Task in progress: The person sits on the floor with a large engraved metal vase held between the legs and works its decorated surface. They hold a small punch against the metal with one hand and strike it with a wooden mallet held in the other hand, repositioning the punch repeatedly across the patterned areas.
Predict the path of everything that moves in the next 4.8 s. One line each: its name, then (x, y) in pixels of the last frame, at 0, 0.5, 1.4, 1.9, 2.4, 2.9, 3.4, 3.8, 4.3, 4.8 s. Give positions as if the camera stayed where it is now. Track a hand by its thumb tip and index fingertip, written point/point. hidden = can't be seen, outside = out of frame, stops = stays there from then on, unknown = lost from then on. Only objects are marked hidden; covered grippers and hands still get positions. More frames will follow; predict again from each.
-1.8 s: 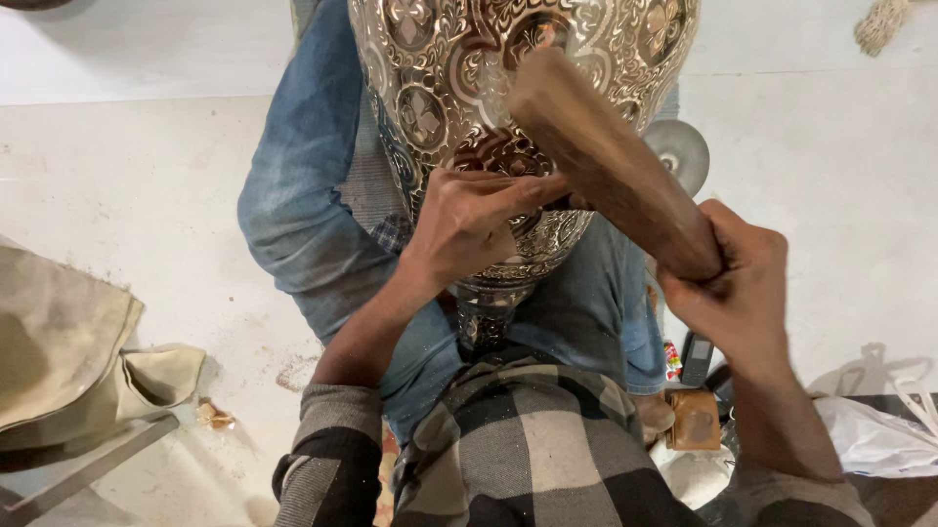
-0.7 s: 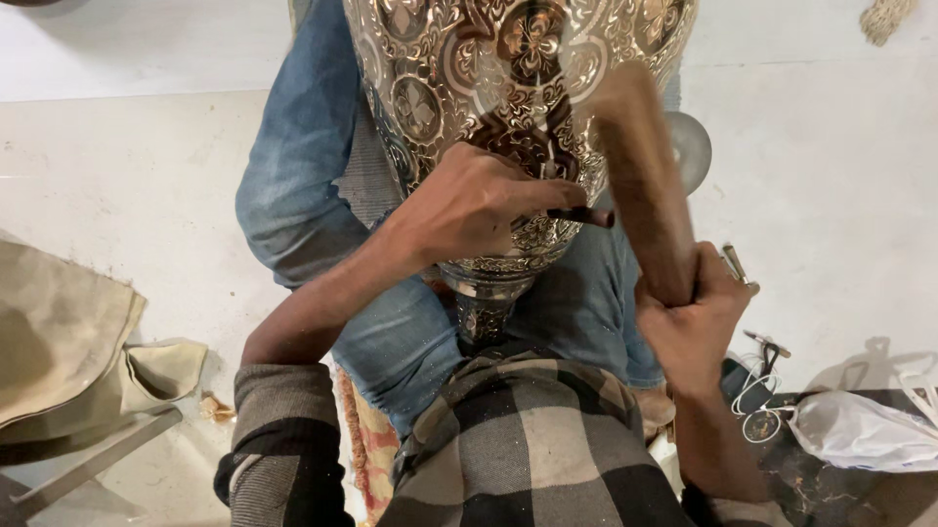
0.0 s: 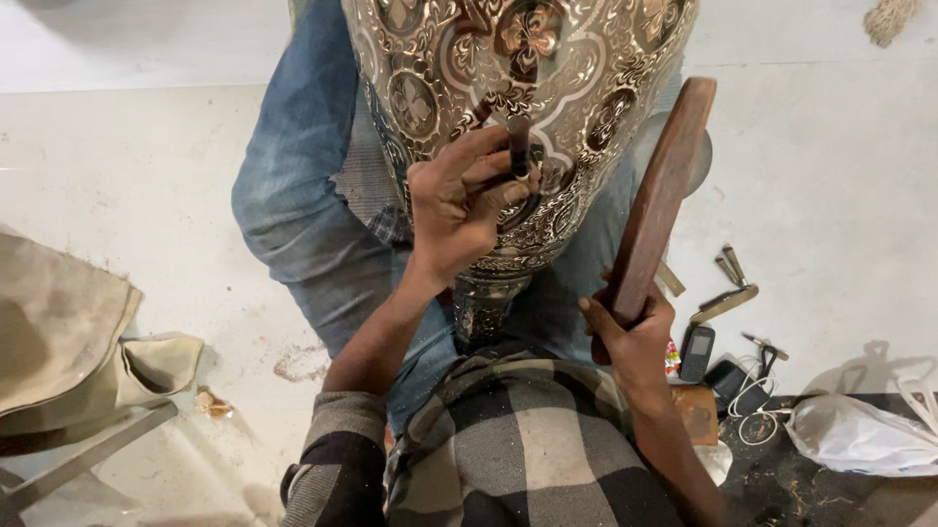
wooden mallet stick: (657, 212) (616, 137) (574, 146) (633, 130) (604, 142) (580, 147) (640, 146) (599, 165) (721, 236) (619, 212)
small dark metal punch: (519, 152) (546, 176) (553, 185) (557, 190) (558, 195) (557, 197) (549, 193) (558, 202) (570, 219) (468, 164)
left hand: (513, 184)/(513, 130) (495, 190)/(532, 153) (496, 195)/(527, 164) (499, 200)/(541, 168) (501, 202)/(542, 173) (500, 214)/(547, 170) (501, 195)/(528, 169) (497, 215)/(566, 171) (500, 208)/(574, 198) (489, 184)/(464, 142)
right hand: (585, 303)/(604, 285) (643, 263)/(668, 231) (689, 263)/(704, 220) (667, 249)/(696, 225) (676, 266)/(692, 235) (674, 258)/(691, 218) (642, 258)/(662, 237) (650, 270)/(661, 248) (621, 287)/(633, 290) (578, 304)/(600, 287)

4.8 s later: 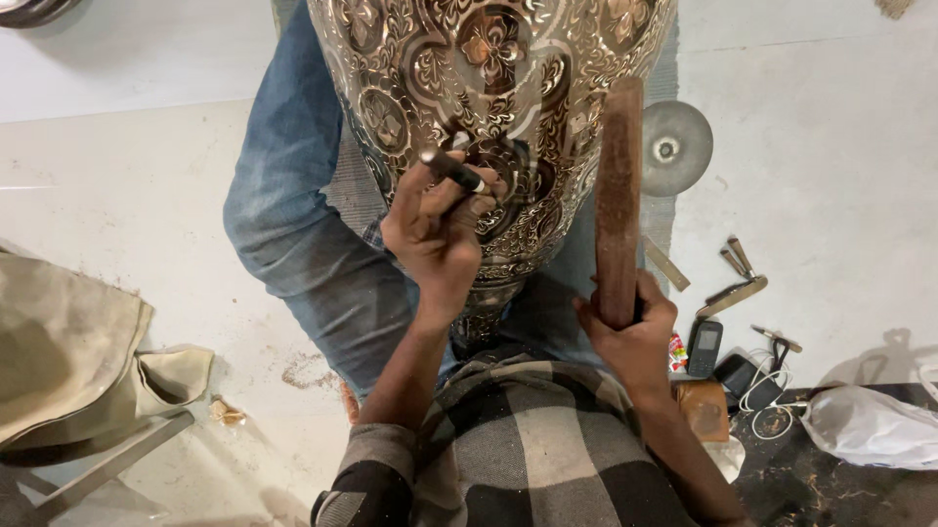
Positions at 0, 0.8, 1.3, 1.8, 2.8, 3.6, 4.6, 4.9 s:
wooden mallet stick: (619, 208) (482, 190) (478, 173) (425, 133) (460, 93) (599, 165) (372, 202) (443, 195)
small dark metal punch: (456, 171) hidden hidden hidden (495, 178) (436, 176) hidden hidden
left hand: (479, 189)/(450, 149) (454, 210)/(421, 195) (463, 204)/(466, 186) (461, 205)/(467, 179) (465, 184)/(478, 158) (477, 182)/(445, 158) (451, 222)/(432, 221) (445, 232)/(435, 237)
right hand: (579, 303)/(602, 285) (689, 262)/(702, 218) (685, 236)/(687, 185) (660, 237)/(668, 184) (653, 223)/(658, 168) (565, 267)/(586, 254) (606, 263)/(610, 178) (611, 237)/(620, 183)

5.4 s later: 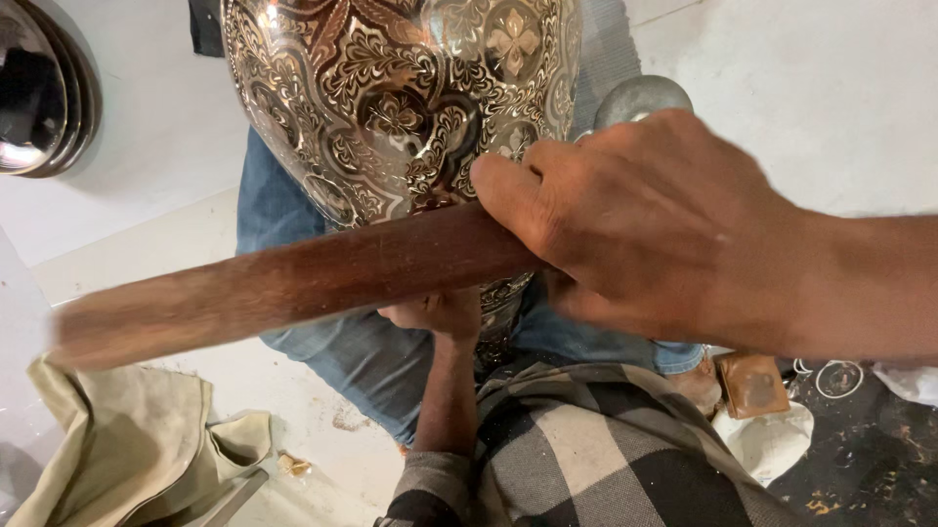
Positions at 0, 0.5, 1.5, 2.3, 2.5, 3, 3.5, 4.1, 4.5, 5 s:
wooden mallet stick: (315, 278) (384, 228) (409, 219) (388, 260) (258, 299) (381, 250) (264, 282) (273, 257) (272, 241) (404, 207)
left hand: (452, 252)/(434, 245) (427, 250)/(423, 241) (432, 239)/(437, 244) (438, 238)/(416, 220) (437, 230)/(416, 218) (428, 246)/(421, 244) (436, 240)/(433, 247) (420, 245)/(431, 270) (429, 247)/(427, 255) (420, 243)/(424, 226)
right hand: (565, 250)/(540, 187) (591, 242)/(575, 185) (604, 232)/(589, 183) (585, 239)/(570, 203) (559, 277)/(532, 202) (540, 221)/(557, 190) (559, 233)/(544, 189) (564, 227)/(567, 177) (572, 240)/(545, 178) (589, 210)/(575, 160)

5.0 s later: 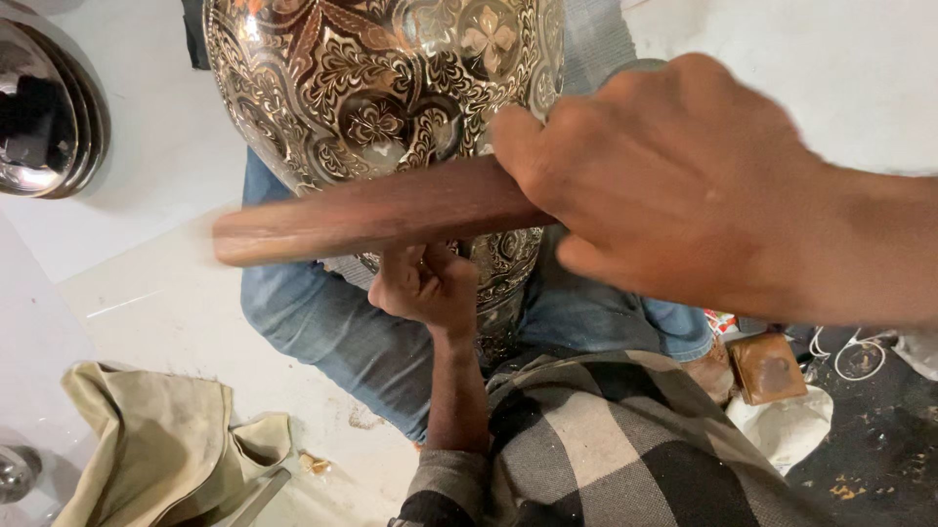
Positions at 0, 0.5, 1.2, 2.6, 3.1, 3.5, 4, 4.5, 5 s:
wooden mallet stick: (396, 211) (370, 185) (364, 223) (309, 258) (355, 208) (611, 150) (586, 173) (718, 118) (541, 142)
small dark metal punch: hidden (399, 236) hidden hidden hidden (469, 176) (508, 191) stops
left hand: (420, 243)/(422, 226) (421, 228)/(378, 220) (437, 250)/(386, 240) (431, 248)/(412, 238) (399, 225)/(399, 225) (447, 203)/(460, 159) (439, 225)/(501, 170) (437, 235)/(491, 173) (440, 238)/(495, 173)
right hand: (582, 203)/(563, 153) (618, 220)/(597, 163) (581, 216)/(546, 149) (487, 207)/(496, 174) (513, 214)/(471, 126) (557, 258)/(570, 255) (597, 259)/(622, 254) (629, 216)/(647, 219) (619, 249)/(620, 223)

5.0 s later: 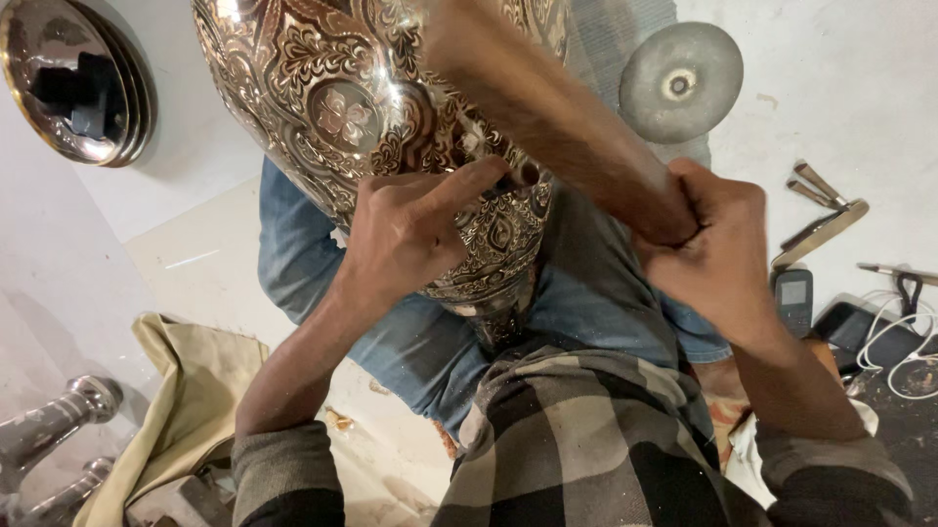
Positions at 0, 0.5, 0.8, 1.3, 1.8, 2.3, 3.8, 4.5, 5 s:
wooden mallet stick: (557, 120) (550, 150) (705, 107) (647, 111) (651, 118) (594, 131) (645, 63) (553, 100) (543, 132)
small dark metal punch: (516, 177) (519, 181) (522, 183) (537, 180) (531, 178) (512, 165) (518, 160) (521, 164) (511, 160)
left hand: (444, 220)/(498, 156) (447, 224)/(500, 161) (449, 220)/(502, 160) (472, 217)/(529, 155) (467, 220)/(515, 150) (457, 192)/(495, 143) (451, 207)/(497, 142) (454, 209)/(505, 140) (462, 205)/(504, 150)
right hand: (635, 238)/(638, 210) (629, 236)/(639, 216) (638, 238)/(645, 213) (639, 219)/(659, 212) (648, 230)/(667, 210) (665, 227)/(684, 208) (633, 187)/(653, 180) (644, 202)/(651, 168) (638, 194)/(647, 175)

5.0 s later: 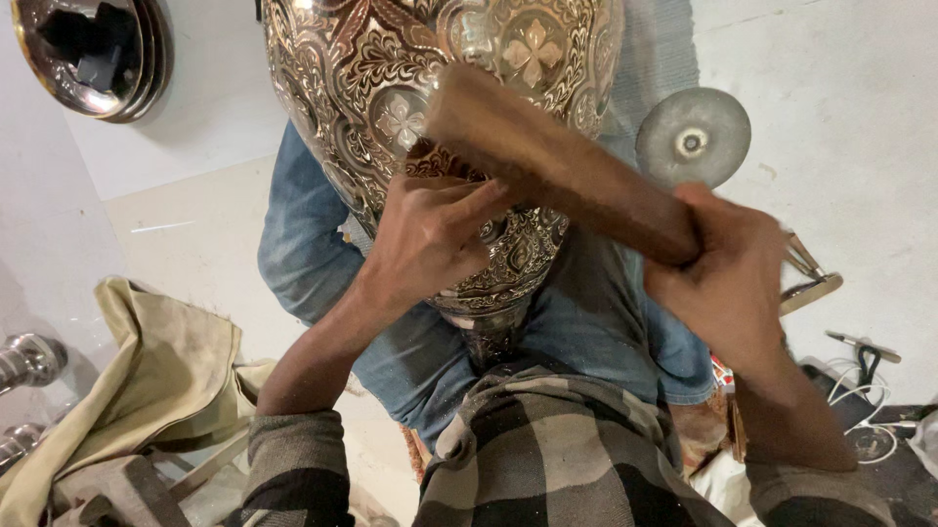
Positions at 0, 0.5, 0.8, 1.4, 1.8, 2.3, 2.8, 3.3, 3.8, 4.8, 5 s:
wooden mallet stick: (564, 164) (563, 171) (562, 109) (673, 96) (684, 230) (691, 171) (435, 199) (331, 228) (251, 239) (276, 239) (269, 239)
small dark metal punch: (534, 186) (524, 180) (518, 177) (369, 184) (303, 285) (450, 181) hidden hidden hidden hidden hidden
large engraved metal vase: (443, 114) (443, 114) (443, 114) (443, 114) (443, 114) (437, 118) (426, 99) stops
left hand: (476, 220)/(528, 175) (465, 226)/(509, 175) (469, 232)/(504, 158) (408, 207)/(388, 183) (330, 296)/(304, 288) (491, 189)/(455, 170) (485, 213)/(472, 188) (490, 224)/(477, 222) (486, 216)/(468, 215) (448, 224)/(448, 239) (445, 226)/(445, 243)
right hand: (644, 237)/(656, 221) (667, 228)/(682, 216) (654, 213)/(678, 187) (641, 224)/(653, 213) (628, 293)/(642, 293) (621, 282)/(644, 263) (629, 273)/(590, 192) (612, 257)/(587, 180) (573, 281)/(520, 201) (498, 211)/(510, 167) (488, 202)/(497, 155)

